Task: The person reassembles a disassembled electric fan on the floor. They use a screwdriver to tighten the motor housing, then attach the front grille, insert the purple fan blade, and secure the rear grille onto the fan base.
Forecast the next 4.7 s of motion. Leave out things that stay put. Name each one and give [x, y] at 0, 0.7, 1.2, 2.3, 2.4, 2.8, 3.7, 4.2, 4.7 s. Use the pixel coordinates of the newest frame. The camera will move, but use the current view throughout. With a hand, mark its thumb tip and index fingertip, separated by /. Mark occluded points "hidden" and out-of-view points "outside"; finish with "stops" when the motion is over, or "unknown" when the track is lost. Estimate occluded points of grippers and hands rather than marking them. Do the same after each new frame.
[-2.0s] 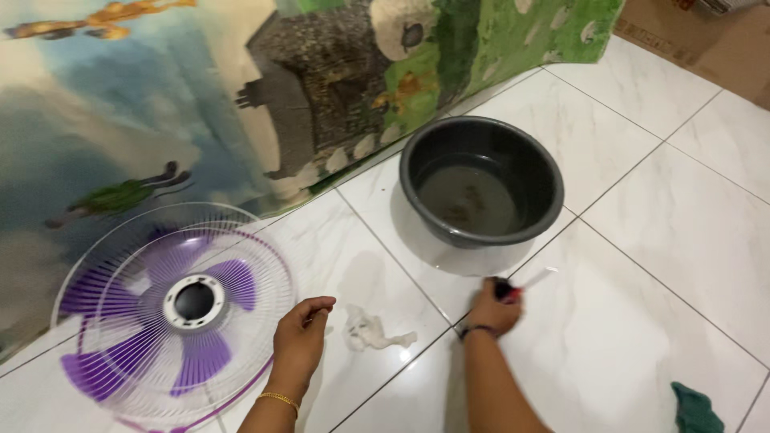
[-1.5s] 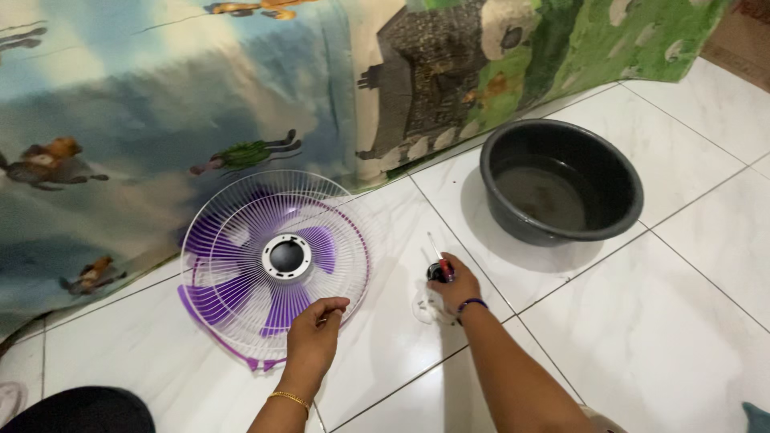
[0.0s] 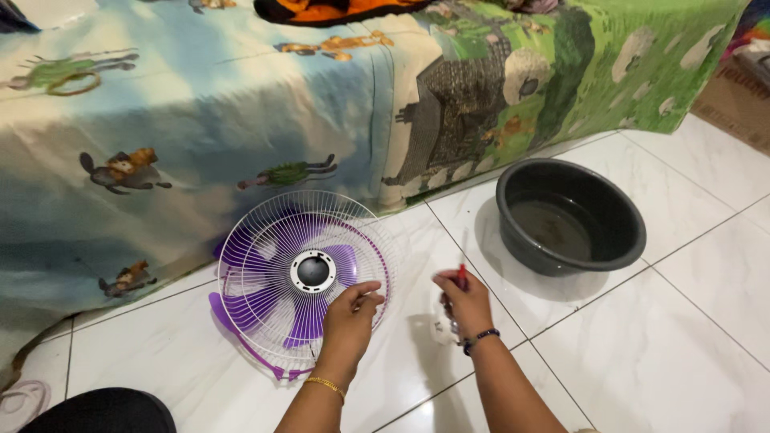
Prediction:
red and purple handled screwdriver: [462, 277] [335, 194] [180, 282] [165, 274] [161, 266] [122, 264] [65, 334] [93, 370] [137, 412]
black fan base with motor: [102, 414] [102, 414] [102, 414] [131, 348] [127, 354] outside stops
left hand: [377, 295]/[379, 286] [269, 205]/[279, 200] outside [90, 351]/[29, 329] [84, 357]/[9, 327] outside outside/[29, 369] outside outside/[24, 394]
right hand: [437, 279]/[439, 278] [301, 225]/[300, 218] [148, 320]/[152, 309] [133, 312]/[135, 301] [127, 305]/[129, 294] [85, 302]/[87, 292] [16, 388]/[22, 362] [77, 407]/[86, 372] [147, 429]/[139, 400]

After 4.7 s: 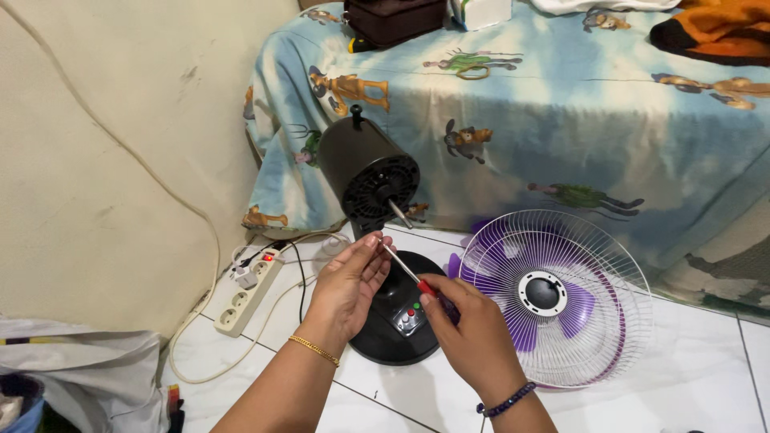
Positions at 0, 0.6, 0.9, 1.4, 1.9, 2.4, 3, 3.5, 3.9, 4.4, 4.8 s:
red and purple handled screwdriver: [422, 285] [424, 280] [419, 282] [412, 282] [404, 270] [394, 258] [393, 248] [394, 251] [395, 255] [395, 247] [394, 245]
small metal screw: [379, 238] [383, 237] [381, 237] [379, 236] [375, 217] [366, 207] hidden hidden hidden hidden hidden
left hand: [370, 240]/[378, 237] [375, 240]/[384, 237] [374, 241]/[385, 238] [371, 243]/[381, 238] [314, 225]/[318, 209] [343, 199]/[339, 167] [343, 199]/[343, 168] [374, 215]/[364, 203] [374, 209]/[371, 205] [135, 131]/[73, 98] [339, 171]/[331, 142]
right hand: [424, 298]/[424, 279] [422, 298]/[422, 269] [417, 295]/[419, 276] [411, 294]/[411, 279] [400, 288]/[401, 268] [394, 273]/[389, 255] [394, 258]/[393, 251] [390, 269]/[396, 261] [388, 269]/[394, 261] [392, 263]/[397, 254] [393, 268]/[403, 248]

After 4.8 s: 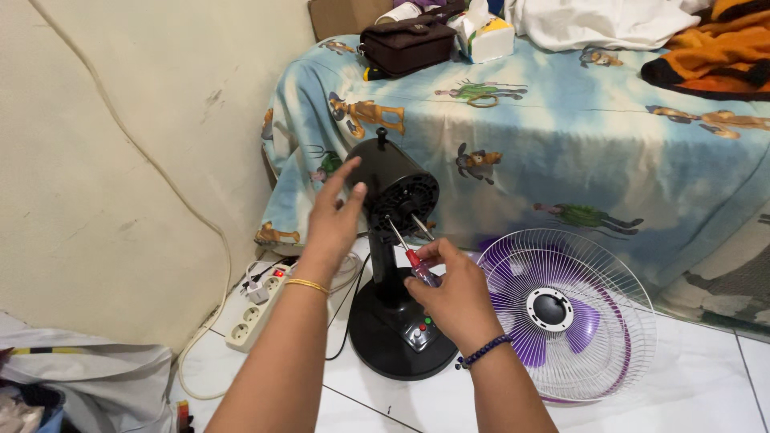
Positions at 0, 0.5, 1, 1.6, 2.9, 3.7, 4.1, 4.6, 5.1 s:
left hand: [359, 188]/[352, 161] [380, 190]/[370, 167] stops
right hand: [410, 279]/[419, 260] [409, 270]/[417, 254] [407, 269]/[412, 250] [407, 271]/[412, 247] [412, 256]/[410, 244] [405, 263]/[405, 245] [416, 251]/[402, 244] [410, 255]/[394, 254] [400, 265]/[395, 251]

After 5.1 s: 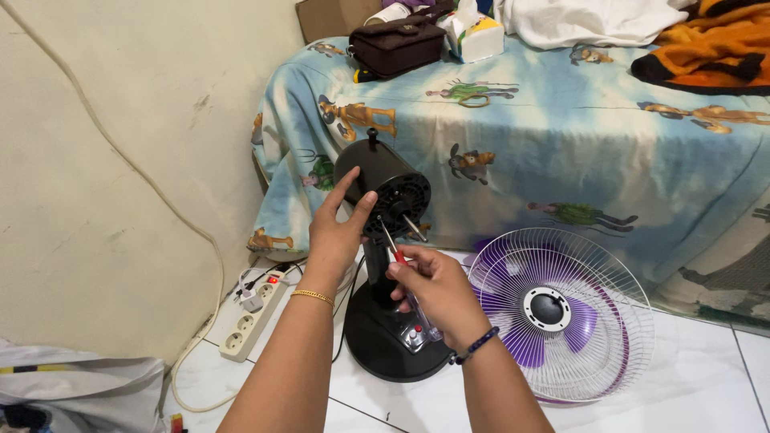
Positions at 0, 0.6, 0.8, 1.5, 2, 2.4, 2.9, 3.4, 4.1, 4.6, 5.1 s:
red and purple handled screwdriver: [399, 259] [398, 257] [398, 257] [396, 254] [401, 256] [402, 255] [403, 253] [403, 247] [411, 245] [407, 245] [406, 240]
right hand: [393, 267]/[388, 253] [391, 267]/[387, 250] [391, 267]/[387, 249] [391, 263]/[388, 246] [396, 274]/[395, 242] [397, 275]/[402, 249] [394, 267]/[403, 242] [400, 260]/[407, 239] [406, 261]/[413, 241] [404, 262]/[410, 241] [405, 252]/[409, 235]

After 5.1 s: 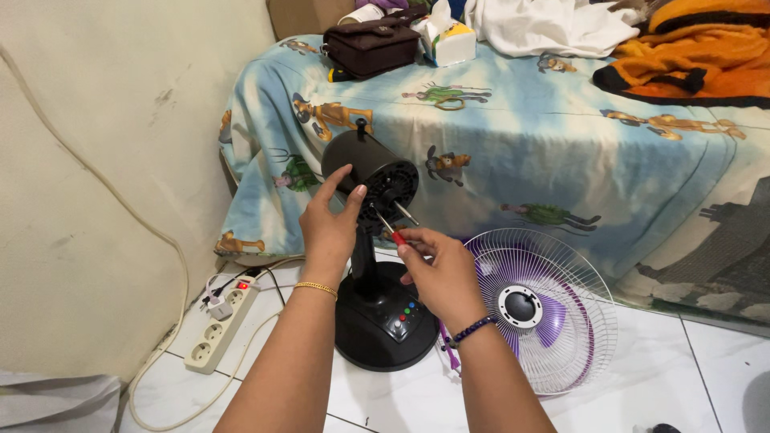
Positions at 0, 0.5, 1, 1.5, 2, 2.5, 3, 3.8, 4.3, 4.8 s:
left hand: [367, 189]/[350, 169] [363, 188]/[348, 168] [361, 190]/[346, 170] [336, 145]/[322, 126] [359, 156]/[337, 135] [359, 156]/[336, 134] [359, 157]/[331, 135] [362, 164]/[329, 145] stops

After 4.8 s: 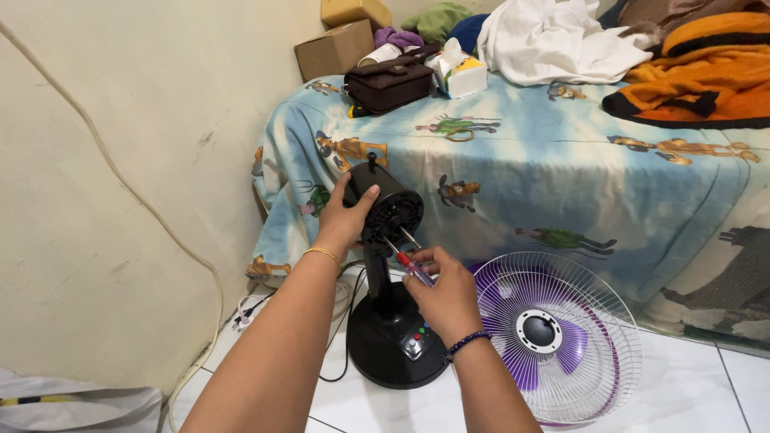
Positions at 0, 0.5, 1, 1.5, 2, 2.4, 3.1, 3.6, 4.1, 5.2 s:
red and purple handled screwdriver: [403, 259] [402, 257] [400, 259] [398, 259] [398, 260] [396, 259] [394, 258] [427, 240] [415, 240] [412, 239]
right hand: [405, 272]/[416, 257] [405, 272]/[415, 258] [400, 269]/[410, 263] [398, 272]/[404, 263] [396, 273]/[403, 260] [395, 273]/[400, 265] [401, 263]/[391, 275] [428, 261]/[435, 243] [417, 256]/[424, 240] [416, 244]/[409, 247]

